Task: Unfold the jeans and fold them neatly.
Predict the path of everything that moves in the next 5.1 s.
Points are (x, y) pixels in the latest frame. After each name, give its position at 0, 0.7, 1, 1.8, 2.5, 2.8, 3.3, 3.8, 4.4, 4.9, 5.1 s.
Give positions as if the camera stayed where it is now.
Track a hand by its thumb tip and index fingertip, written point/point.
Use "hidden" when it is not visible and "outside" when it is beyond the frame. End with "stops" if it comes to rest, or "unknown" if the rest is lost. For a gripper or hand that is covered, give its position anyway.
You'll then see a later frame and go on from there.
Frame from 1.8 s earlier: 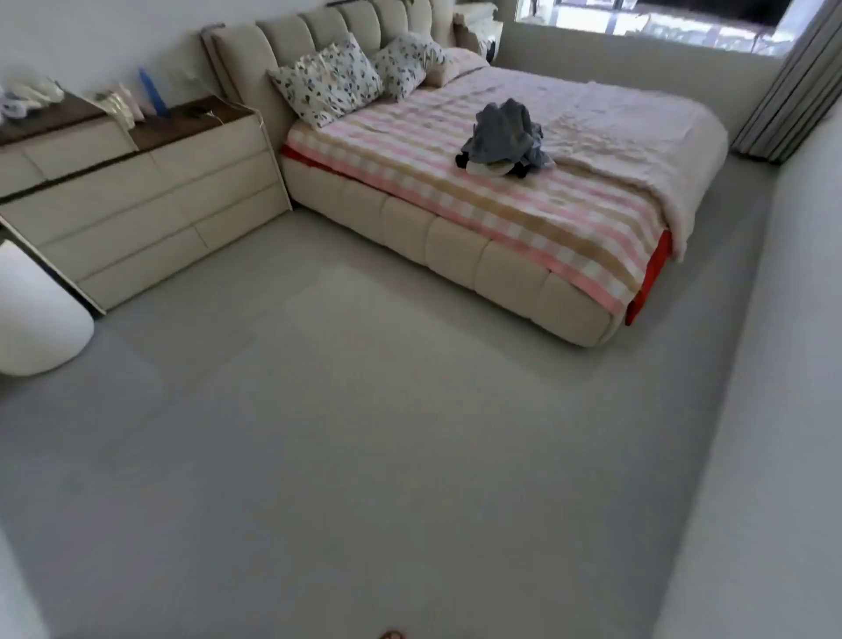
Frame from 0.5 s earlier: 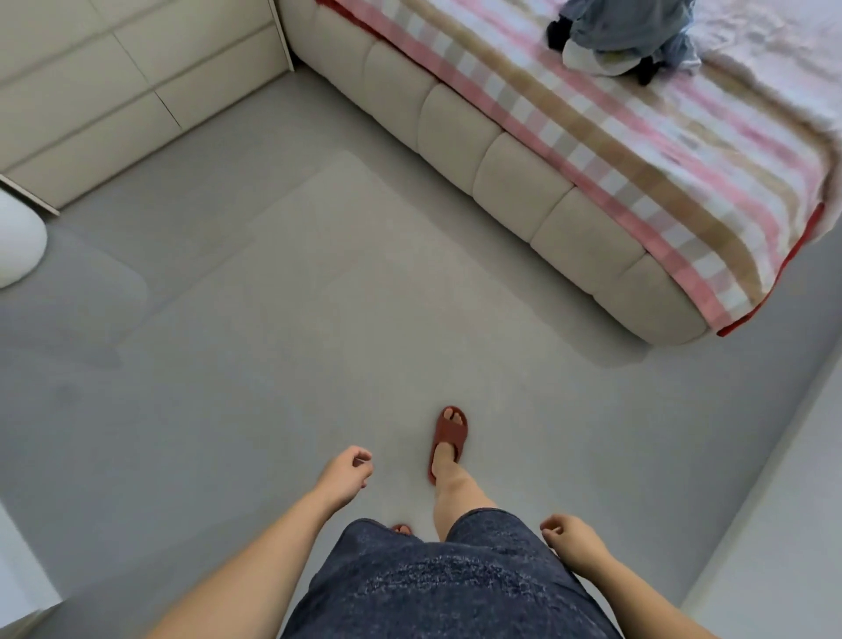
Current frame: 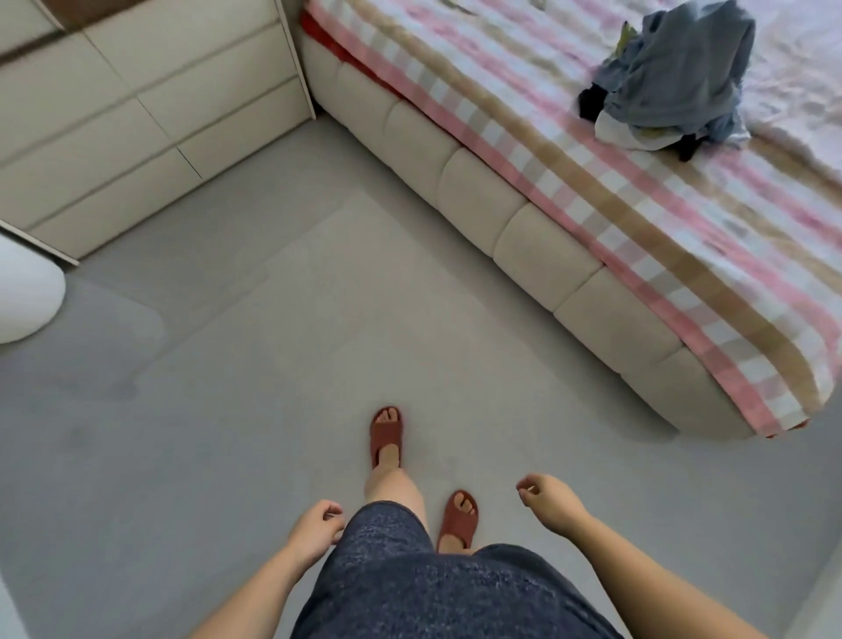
pale denim jeans with white swip label: (684, 69) (684, 69) (684, 69) (684, 69) (684, 69) (684, 69) (666, 51) (638, 2) (644, 8) (651, 6) outside
left hand: (337, 523)/(342, 517) (352, 273)/(357, 274) (405, 210)/(408, 208) (436, 100)/(439, 100) (599, 35)/(599, 44) (649, 39)/(650, 24) (667, 7)/(666, 4) outside outside outside outside
right hand: (522, 489)/(517, 491) (491, 313)/(489, 319) (536, 269)/(531, 279) (532, 127)/(527, 134) (624, 77)/(623, 82) (663, 45)/(682, 45) (656, 11)/(678, 12) outside outside outside outside

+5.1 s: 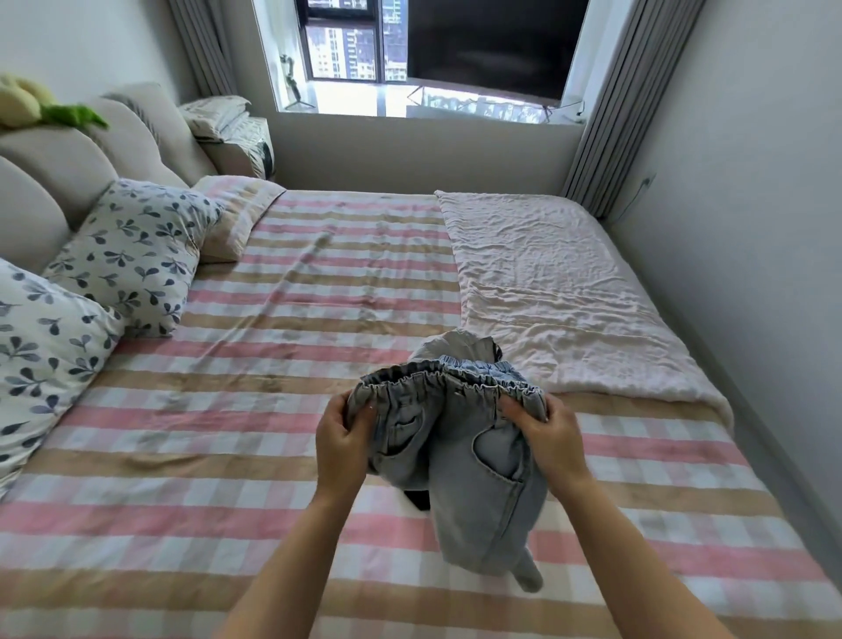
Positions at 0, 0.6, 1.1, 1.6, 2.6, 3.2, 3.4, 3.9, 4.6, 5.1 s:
pale denim jeans with white swip label: (463, 461) (466, 391) (456, 409) (397, 391) (227, 375) (230, 215) (257, 268) (295, 406) (319, 465) (317, 471)
left hand: (371, 402)/(371, 401) (446, 332)/(441, 325) (429, 342)/(458, 329) (325, 259)/(302, 206) (198, 269)/(199, 252) (193, 143)/(180, 117) (234, 232)/(236, 225) (273, 466)/(274, 445) (288, 577)/(271, 565) (268, 588)/(267, 580)
right hand: (500, 399)/(513, 415) (473, 323)/(469, 311) (428, 334)/(449, 314) (422, 236)/(395, 210) (243, 261)/(245, 239) (238, 122)/(240, 106) (270, 219)/(271, 215) (306, 475)/(311, 455) (325, 574)/(342, 569) (307, 616)/(314, 618)

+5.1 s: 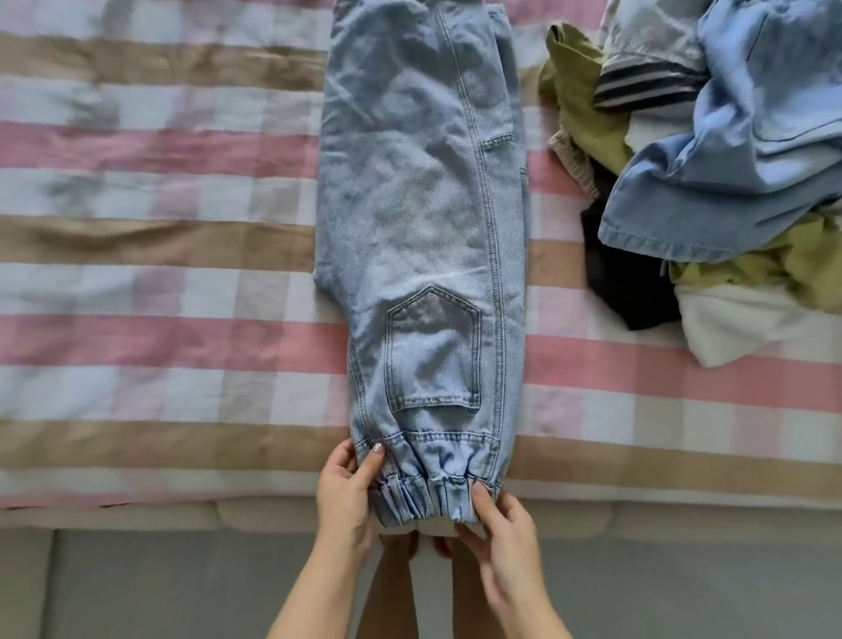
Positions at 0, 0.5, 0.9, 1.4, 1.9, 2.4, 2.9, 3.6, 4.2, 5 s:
pale denim jeans with white swip label: (424, 257) (424, 261) (425, 268) (431, 218) (436, 181) (435, 180) (440, 217) (436, 261) (434, 265) (433, 214)
left hand: (382, 448)/(375, 433) (335, 370)/(337, 371) (350, 315)/(333, 306) (352, 151)/(350, 129) (359, 97)/(353, 85) (381, 59)/(379, 52) (430, 228)/(421, 178) (368, 451)/(382, 440) (366, 420)/(374, 422) (398, 394)/(382, 382)
right hand: (461, 493)/(464, 484) (510, 369)/(527, 358) (521, 348)/(529, 342) (512, 159)/(517, 148) (530, 126)/(534, 136) (523, 87)/(535, 70) (488, 239)/(509, 206) (509, 480)/(488, 460) (491, 449)/(490, 443) (474, 381)/(487, 363)

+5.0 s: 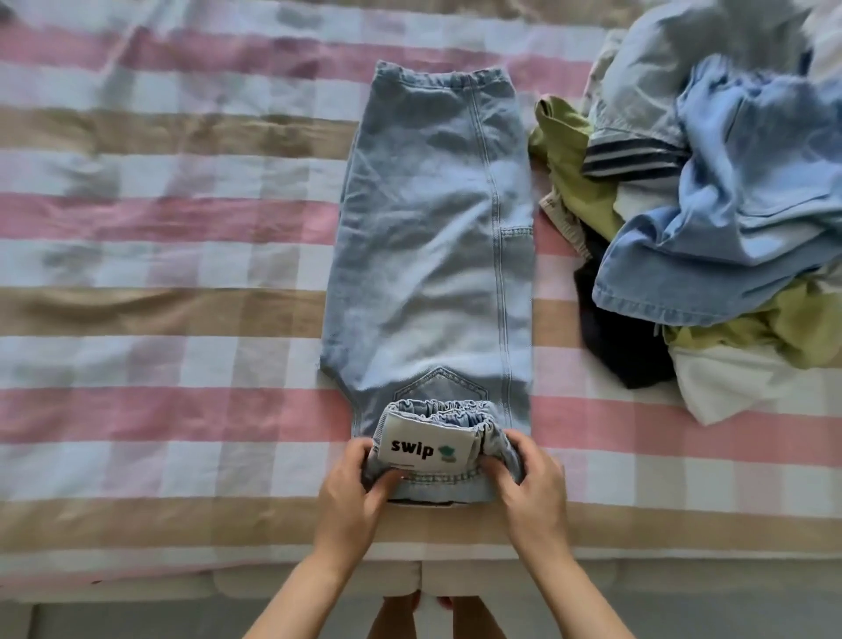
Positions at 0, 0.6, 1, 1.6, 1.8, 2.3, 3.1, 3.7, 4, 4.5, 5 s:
pale denim jeans with white swip label: (432, 283) (431, 245) (430, 248) (428, 345) (429, 344) (430, 338) (447, 417) (436, 409) (436, 409) (441, 417) (333, 314)
left hand: (401, 465)/(385, 458) (404, 237)/(380, 247) (377, 331)/(364, 356) (362, 445)/(348, 482) (361, 421)/(355, 415) (390, 185)/(371, 185) (334, 451)/(359, 438) (437, 430)/(435, 388) (446, 426)/(443, 377) (368, 394)/(331, 406) (246, 289)/(224, 290)
right hand: (476, 450)/(488, 430) (482, 232)/(492, 235) (503, 311)/(513, 343) (506, 442)/(519, 480) (511, 419)/(519, 446) (484, 197)/(507, 188) (556, 438)/(544, 447) (459, 442)/(461, 395) (446, 455)/(456, 400) (493, 423)/(508, 420) (403, 323)/(411, 313)

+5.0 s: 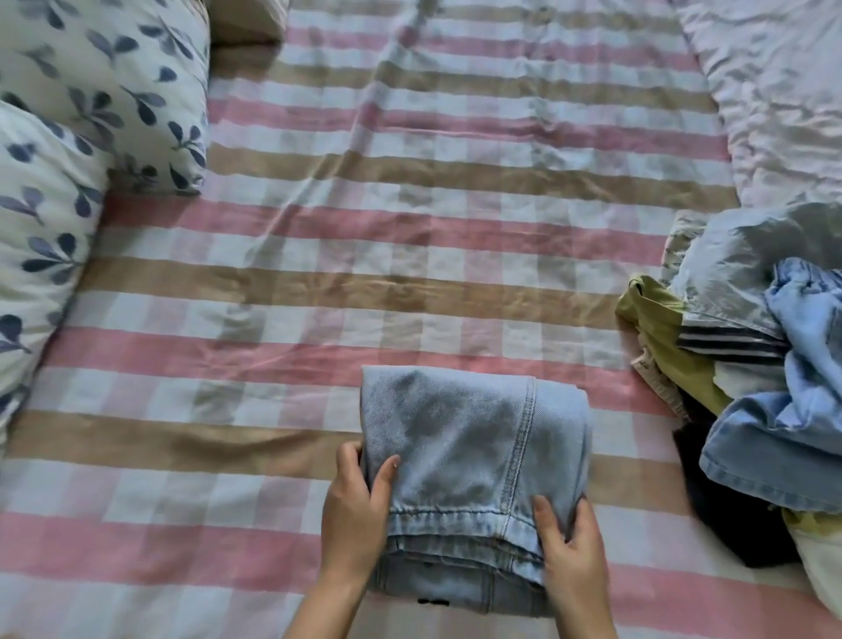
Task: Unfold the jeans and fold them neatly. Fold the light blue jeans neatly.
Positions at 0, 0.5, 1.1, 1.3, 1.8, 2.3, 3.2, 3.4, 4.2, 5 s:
pale denim jeans with white swip label: (471, 485) (305, 275) (286, 270) (278, 270) stops
blue denim shorts: (789, 402) (789, 402) (789, 402) (789, 402) (789, 402) (837, 381) (693, 494) (541, 538) (561, 559) (579, 601)
left hand: (392, 456)/(375, 456) (236, 259)/(221, 255) (239, 273)/(214, 251) (309, 308)/(311, 288) (703, 406)/(711, 398) outside/(800, 300) (785, 551)/outside (533, 578)/(553, 554) outside/(588, 613) (529, 507)/(521, 477)
right hand: (532, 496)/(539, 486) (357, 266)/(360, 266) (352, 288)/(359, 288) (398, 330)/(394, 323) (731, 410)/(731, 402) outside outside (655, 534)/(660, 538) (509, 564)/(508, 531) (668, 574)/(669, 548)

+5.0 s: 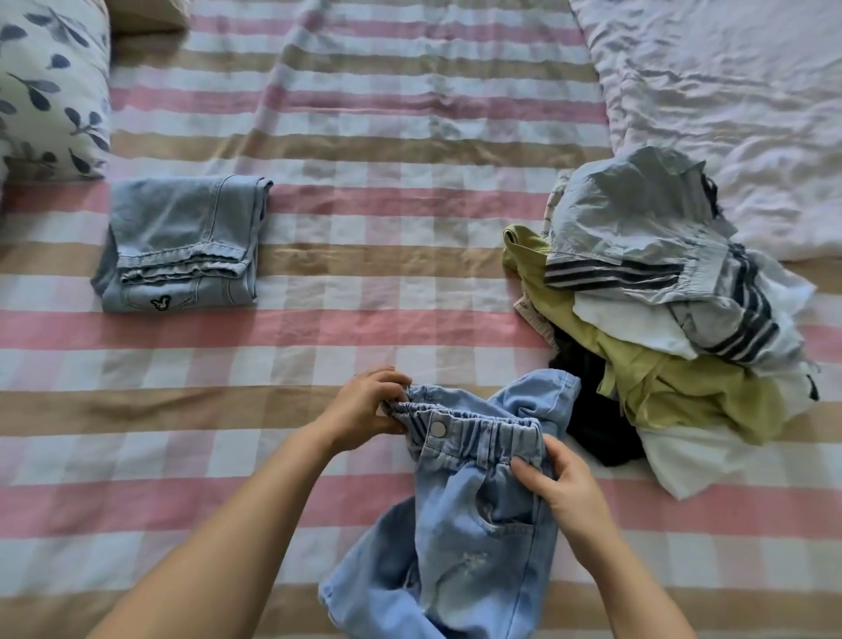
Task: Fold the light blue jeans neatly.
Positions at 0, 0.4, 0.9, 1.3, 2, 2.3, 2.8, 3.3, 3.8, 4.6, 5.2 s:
blue denim shorts: (467, 514) (614, 635) hidden hidden hidden hidden hidden (316, 239) (355, 378) (362, 412) (365, 418)
left hand: (407, 429)/(402, 406) (360, 419)/(352, 393) (0, 389)/outside unknown
right hand: (508, 463)/(507, 441) (682, 469)/(650, 413) outside unknown

